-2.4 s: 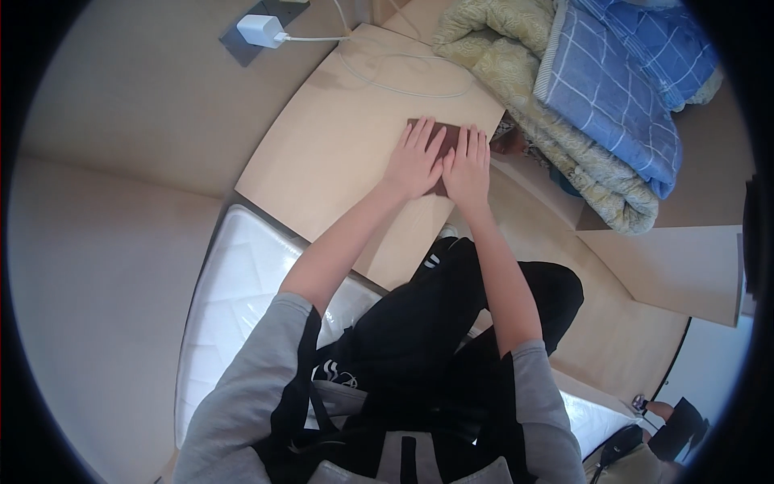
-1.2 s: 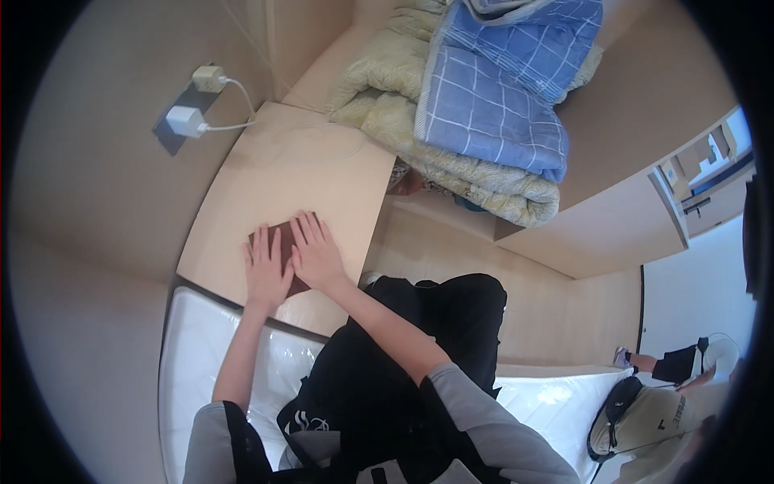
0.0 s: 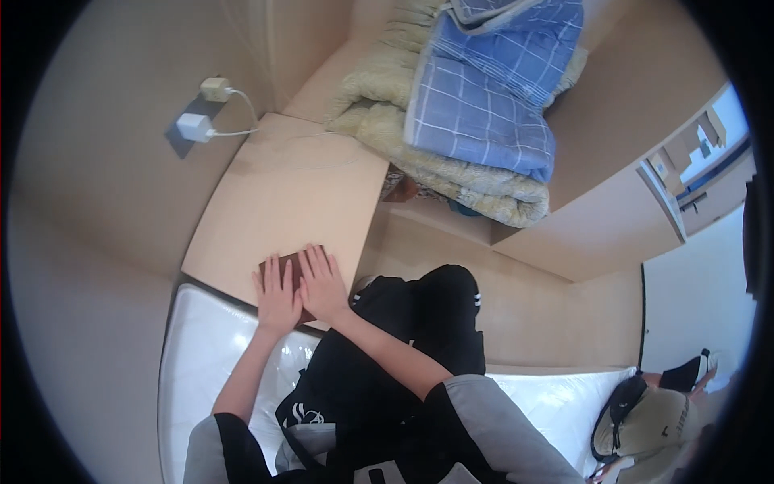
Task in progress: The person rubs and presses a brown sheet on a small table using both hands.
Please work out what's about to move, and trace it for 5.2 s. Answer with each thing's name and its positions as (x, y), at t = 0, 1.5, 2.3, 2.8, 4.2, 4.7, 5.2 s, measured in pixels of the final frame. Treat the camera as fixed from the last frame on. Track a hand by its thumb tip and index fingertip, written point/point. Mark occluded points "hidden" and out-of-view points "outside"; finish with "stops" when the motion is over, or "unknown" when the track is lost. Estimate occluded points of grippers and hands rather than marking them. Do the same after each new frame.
brown square sheet: (296, 284) (312, 275) (305, 238) (315, 282) (313, 284) (308, 244) (303, 239)
left hand: (298, 291)/(284, 262) (311, 282)/(300, 255) (302, 244)/(291, 219) (312, 290)/(298, 262) (313, 293)/(297, 263) (305, 246)/(290, 218) (300, 242)/(284, 217)
right hand: (302, 280)/(304, 251) (315, 270)/(318, 242) (308, 233)/(314, 207) (316, 276)/(322, 247) (317, 276)/(326, 247) (311, 236)/(320, 208) (308, 233)/(317, 206)

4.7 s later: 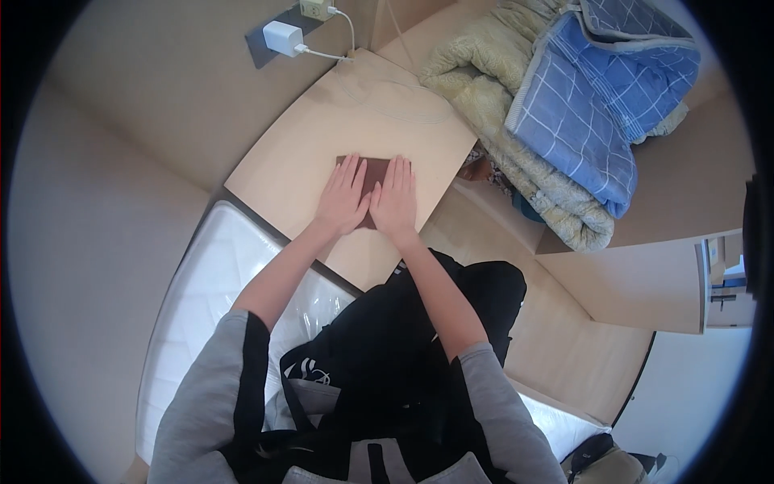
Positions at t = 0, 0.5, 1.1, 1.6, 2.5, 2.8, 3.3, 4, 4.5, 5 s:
brown square sheet: (371, 191) (368, 185) (358, 231) (369, 174) (365, 208) (369, 166) (362, 219) (365, 179) (361, 193) (354, 231)
left hand: (368, 193)/(361, 159) (364, 186)/(354, 156) (356, 236)/(346, 200) (365, 175)/(357, 144) (360, 210)/(349, 175) (365, 167)/(355, 136) (359, 224)/(347, 190) (362, 180)/(351, 146) (359, 198)/(346, 164) (352, 238)/(337, 201)
right hand: (377, 184)/(395, 158) (374, 179)/(393, 155) (364, 226)/(380, 196) (373, 168)/(395, 144) (367, 204)/(387, 176) (373, 161)/(392, 137) (366, 216)/(386, 188) (370, 175)/(390, 148) (368, 190)/(386, 164) (359, 228)/(376, 197)

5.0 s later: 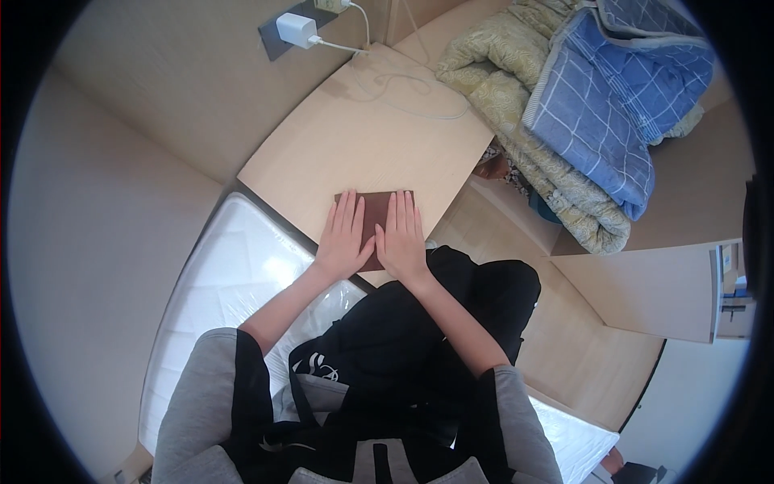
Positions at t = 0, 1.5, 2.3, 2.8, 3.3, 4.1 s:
brown square sheet: (374, 229) (377, 197) (382, 210) (393, 197) (406, 167) (365, 222)
left hand: (372, 236)/(358, 198) (374, 203)/(376, 170) (379, 217)/(380, 184) (389, 203)/(394, 168) (403, 174)/(404, 142) (361, 227)/(356, 193)
right hand: (379, 226)/(397, 195) (381, 197)/(403, 169) (386, 211)/(410, 184) (397, 197)/(422, 173) (410, 167)/(434, 146) (369, 223)/(388, 190)

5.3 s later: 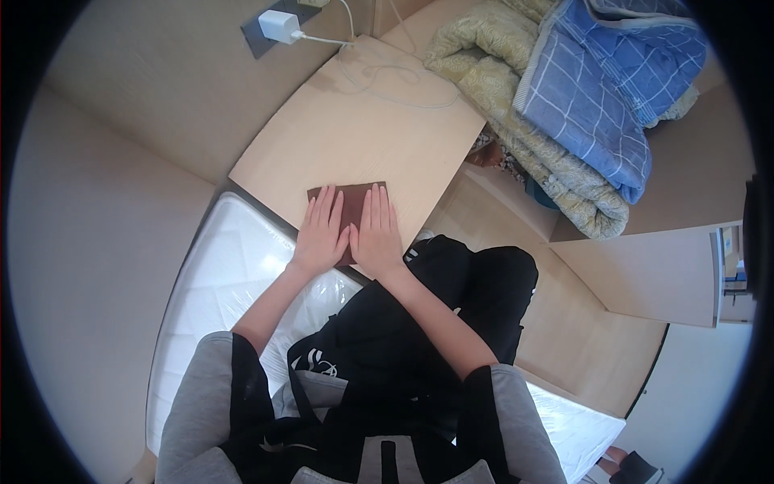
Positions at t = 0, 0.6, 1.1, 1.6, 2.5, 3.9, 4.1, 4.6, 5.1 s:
brown square sheet: (348, 223) (358, 153) (359, 205) (365, 196) (368, 214) (369, 216) (366, 222) (371, 170) (370, 193)
right hand: (352, 226)/(373, 192) (362, 154)/(384, 128) (364, 207)/(386, 177) (369, 197)/(392, 169) (374, 215)/(396, 185) (374, 216)/(397, 186) (371, 223)/(393, 194) (377, 169)/(399, 143) (375, 195)/(399, 168)

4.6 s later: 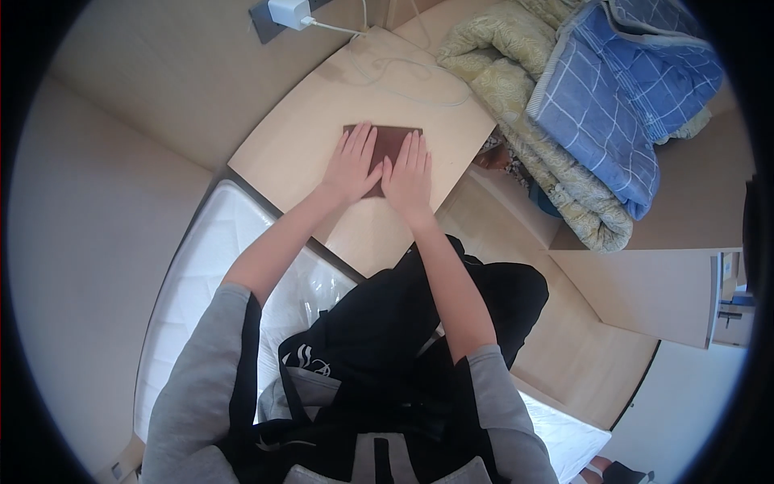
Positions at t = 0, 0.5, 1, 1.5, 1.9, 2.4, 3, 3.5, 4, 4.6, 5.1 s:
brown square sheet: (381, 160) (379, 183) (370, 217) (376, 161) (371, 182) (363, 231) (353, 173) (352, 219) (362, 220) (377, 193) (369, 247)
left hand: (379, 164)/(371, 128) (377, 189)/(367, 153) (368, 222)/(360, 183) (373, 164)/(368, 133) (367, 187)/(358, 154) unknown
right hand: (388, 159)/(412, 134) (384, 186)/(410, 160) (376, 219)/(400, 192) (382, 160)/(408, 138) (376, 182)/(403, 156) (367, 235)/(394, 205) (358, 173)/(384, 147) (355, 224)/(381, 195) (365, 223)/(393, 196) (382, 198)/(412, 174) (370, 252)/(392, 221)

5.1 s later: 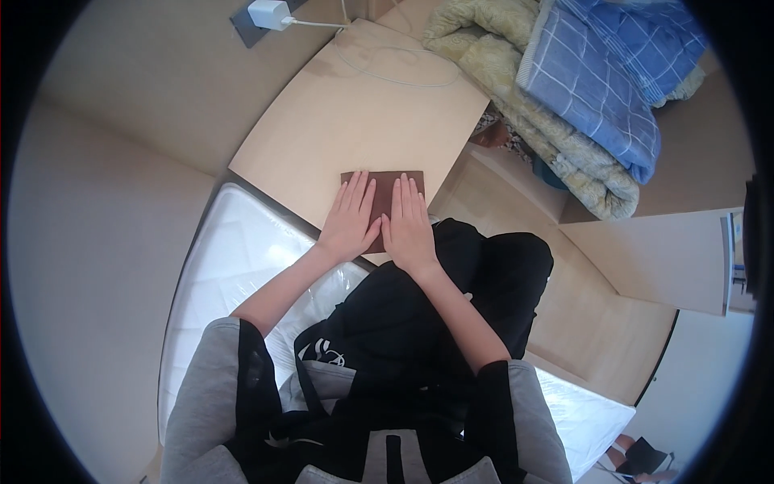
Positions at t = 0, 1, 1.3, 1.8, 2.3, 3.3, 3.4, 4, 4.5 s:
brown square sheet: (381, 211) (380, 190) (378, 213) (382, 170) (383, 164) (378, 160) (380, 161) (376, 222) (376, 186)
left hand: (379, 218)/(369, 180) (375, 198)/(365, 163) (373, 220)/(362, 185) (377, 175)/(369, 141) (377, 169)/(369, 138) (375, 166)/(366, 135) (376, 166)/(364, 136) (370, 231)/(360, 195) (371, 191)/(360, 158)
right hand: (383, 216)/(401, 182) (382, 194)/(397, 163) (379, 215)/(395, 183) (383, 171)/(399, 141) (383, 164)/(401, 137) (382, 163)/(400, 134) (383, 162)/(401, 133) (377, 224)/(396, 192) (376, 186)/(394, 154)

